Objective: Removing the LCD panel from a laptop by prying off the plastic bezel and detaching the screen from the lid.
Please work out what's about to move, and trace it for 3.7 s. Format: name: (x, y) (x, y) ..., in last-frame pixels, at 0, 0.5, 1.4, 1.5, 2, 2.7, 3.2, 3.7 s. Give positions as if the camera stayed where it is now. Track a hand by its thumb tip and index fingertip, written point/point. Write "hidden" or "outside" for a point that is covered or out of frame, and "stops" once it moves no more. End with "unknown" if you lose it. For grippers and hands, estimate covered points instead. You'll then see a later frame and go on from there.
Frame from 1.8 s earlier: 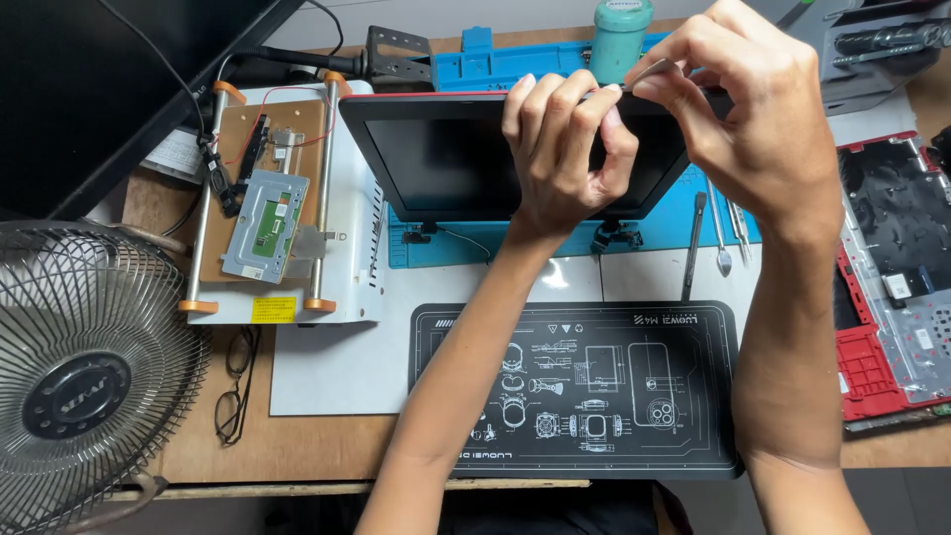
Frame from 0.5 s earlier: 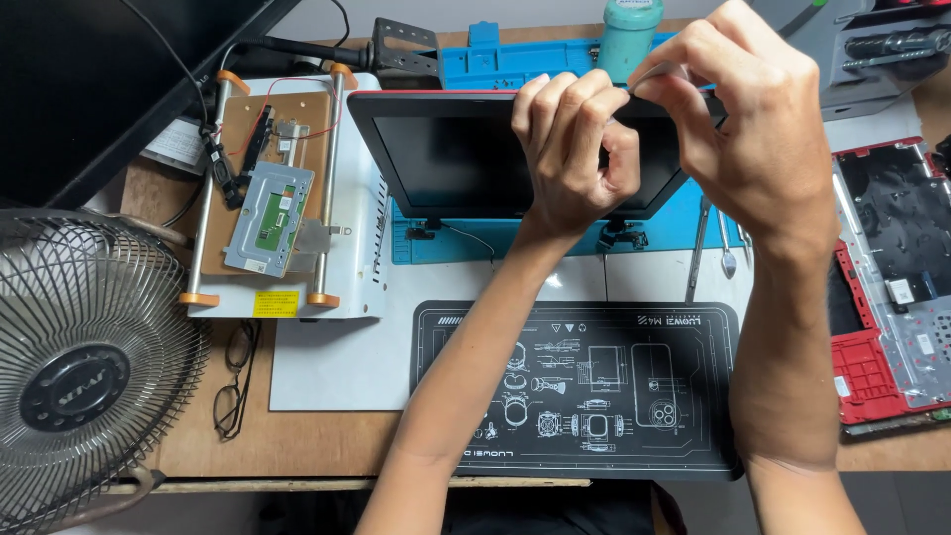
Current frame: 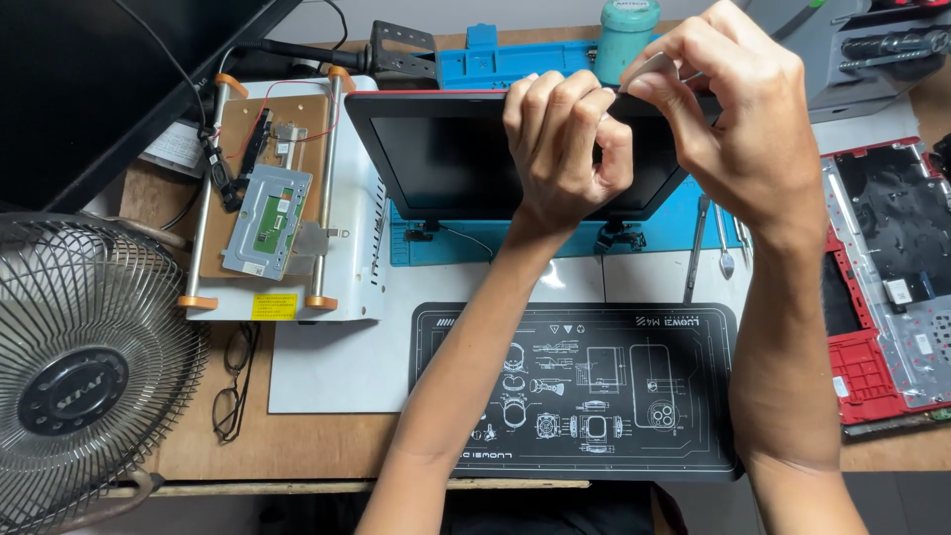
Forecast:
white plastic pry pick: (645, 70) (627, 78) (726, 75) (728, 74) (737, 81) (713, 86) (778, 78) (782, 87)
left hand: (591, 113)/(608, 100) (590, 125)/(606, 125) (599, 120)/(633, 82) (602, 120)/(636, 84) (683, 122)/(658, 99) (709, 130)/(662, 107) (708, 113)/(663, 96) (740, 125)/(734, 84)
right hand: (640, 70)/(640, 84) (613, 73)/(621, 86) (715, 68)/(715, 90) (719, 69)/(722, 86) (715, 82)/(716, 90) (703, 94)/(712, 99) (759, 94)/(768, 82) (761, 110)/(777, 88)

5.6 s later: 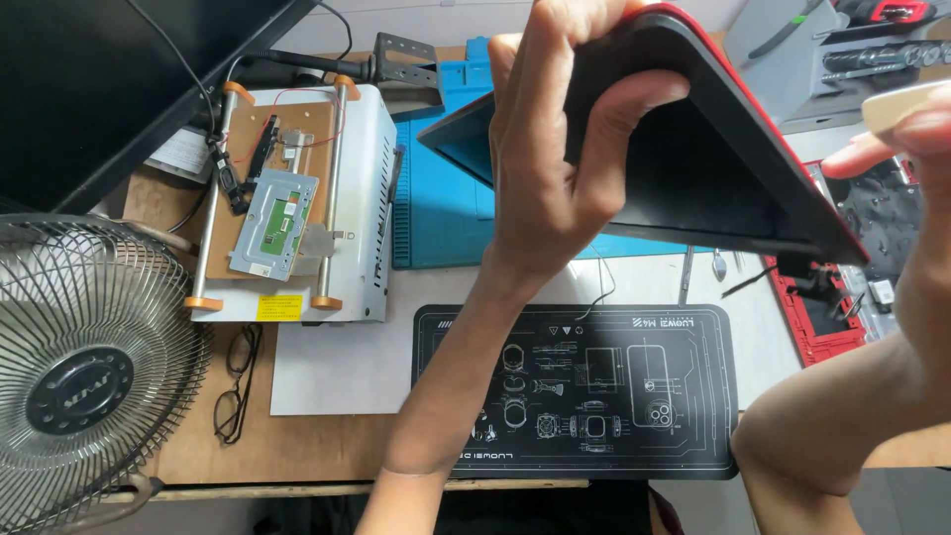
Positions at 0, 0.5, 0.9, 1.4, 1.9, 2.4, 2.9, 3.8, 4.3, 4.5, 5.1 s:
black and red Acer laptop screen: (654, 141) (679, 164) (692, 238) (576, 330) (559, 331) stops
white plastic pry pick: (901, 107) hidden hidden hidden (550, 188) (514, 189) stops
left hand: (659, 71)/(645, 35) (683, 84)/(776, 49) (712, 75)/outside (536, 199)/(516, 190) (505, 216)/(490, 203) stops
right hand: (927, 145)/(883, 140) (803, 248)/(807, 191) (847, 230)/(853, 174) (628, 223)/(611, 225) (546, 194)/(538, 186) (509, 196)/(516, 197) (508, 189)/(513, 199) stops

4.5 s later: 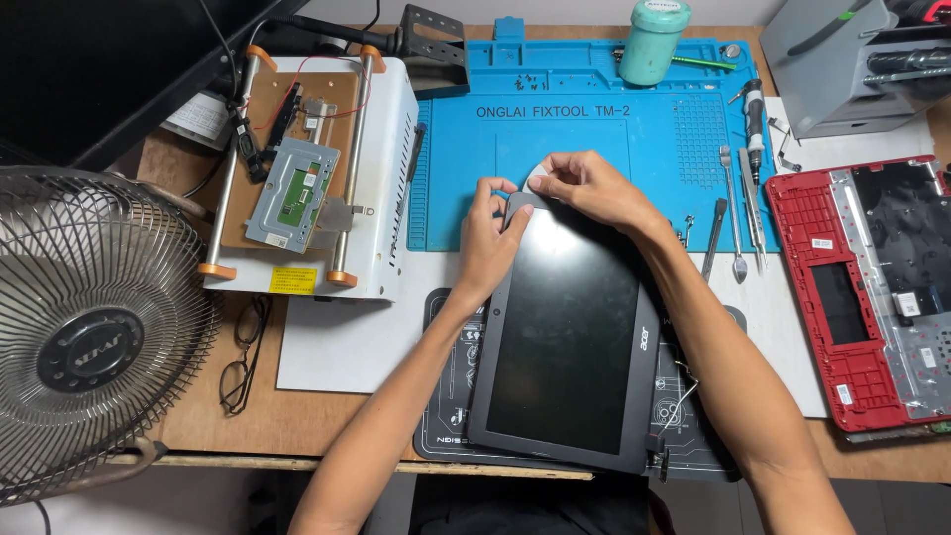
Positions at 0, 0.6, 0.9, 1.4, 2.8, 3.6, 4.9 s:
white plastic pry pick: (535, 180) (534, 178) (536, 177) (539, 181) (560, 189) (547, 188) (546, 191)
left hand: (523, 207)/(511, 193) (523, 207)/(511, 192) (525, 208)/(512, 191) (525, 208)/(519, 193) (520, 210)/(518, 197) (524, 206)/(524, 195) (529, 210)/(529, 200)
right hand: (529, 185)/(542, 197) (528, 183)/(538, 196) (528, 185)/(539, 198) (529, 187)/(545, 198) (552, 197)/(578, 208) (540, 198)/(539, 180) (537, 193)/(539, 193)

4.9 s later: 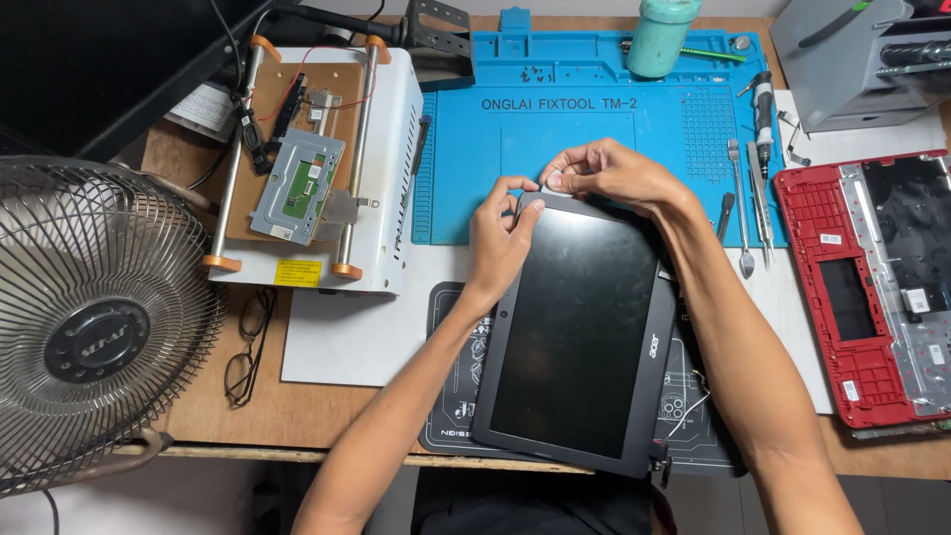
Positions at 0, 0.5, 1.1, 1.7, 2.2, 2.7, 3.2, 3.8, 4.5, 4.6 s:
right hand: (542, 185)/(544, 185) (547, 191)/(549, 190) (538, 185)/(544, 189) (541, 183)/(544, 189) (541, 188)/(548, 193) (545, 187)/(552, 192) (549, 187)/(558, 192) stops

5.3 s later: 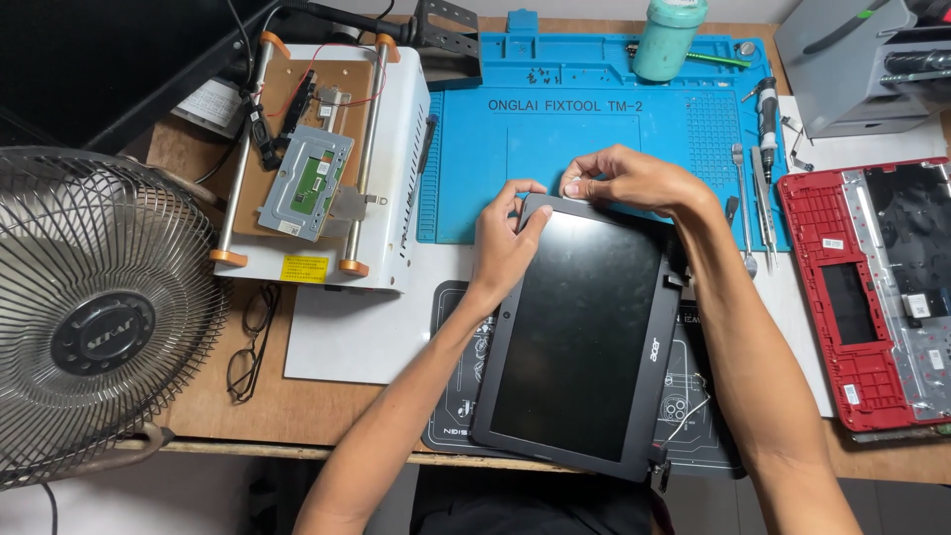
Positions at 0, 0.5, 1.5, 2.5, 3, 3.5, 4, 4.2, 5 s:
black and red Acer laptop screen: (578, 336) (578, 335) (575, 327) (575, 328) (579, 329) (578, 330) (576, 306) (574, 285) (581, 251)
white plastic pry pick: (572, 189) (573, 183) (565, 180) (590, 159) (733, 140) (765, 172) (743, 172) (730, 168) (730, 168)
left hand: (543, 210)/(545, 193) (543, 210)/(542, 193) (540, 205)/(539, 189) (539, 204)/(537, 191) (541, 205)/(540, 195) (536, 208)/(532, 199) (513, 194)/(508, 182) (487, 193)/(480, 177) (456, 193)/(452, 184)
right hand: (561, 191)/(568, 200) (563, 182)/(570, 196) (559, 184)/(555, 172) (578, 167)/(575, 156) (740, 133)/(743, 131) (777, 175)/(770, 152) (758, 171)/(753, 156) (717, 179)/(705, 169) (777, 180)/(667, 208)

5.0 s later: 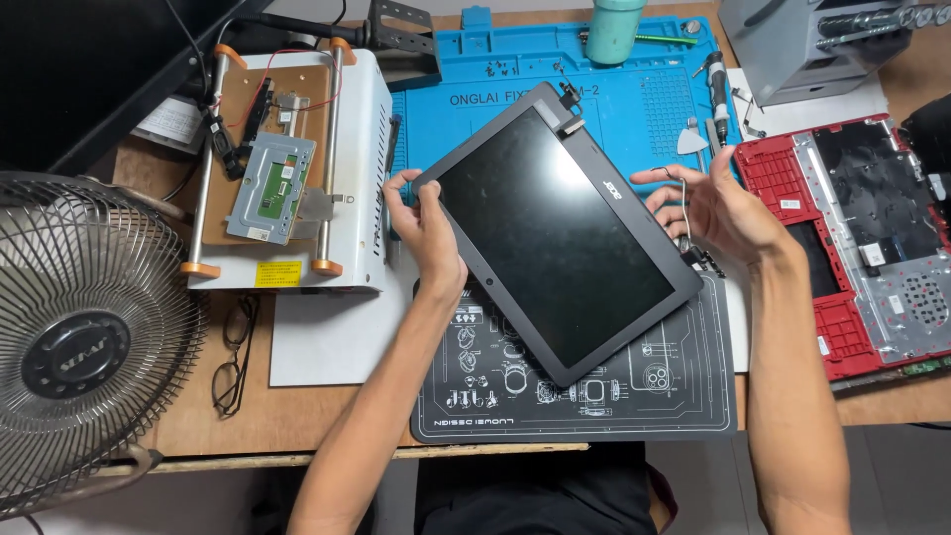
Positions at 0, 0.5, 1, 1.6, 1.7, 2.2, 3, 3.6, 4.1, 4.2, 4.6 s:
black and red Acer laptop screen: (554, 235) (563, 235) (562, 229) (575, 177) (574, 180) (554, 186) stops
left hand: (426, 188)/(421, 180) (428, 194)/(422, 185) (429, 196)/(422, 190) (459, 209)/(444, 174) (458, 213)/(444, 177) (463, 236)/(452, 192) (503, 264)/(463, 208) unknown
right hand: (727, 144)/(632, 184) (692, 197)/(668, 210) (713, 230)/(675, 213) (704, 154)/(712, 126) (699, 154)/(707, 126) (653, 170)/(677, 122) (645, 167)/(663, 126) (630, 173)/(639, 147) (626, 175)/(636, 149) stops

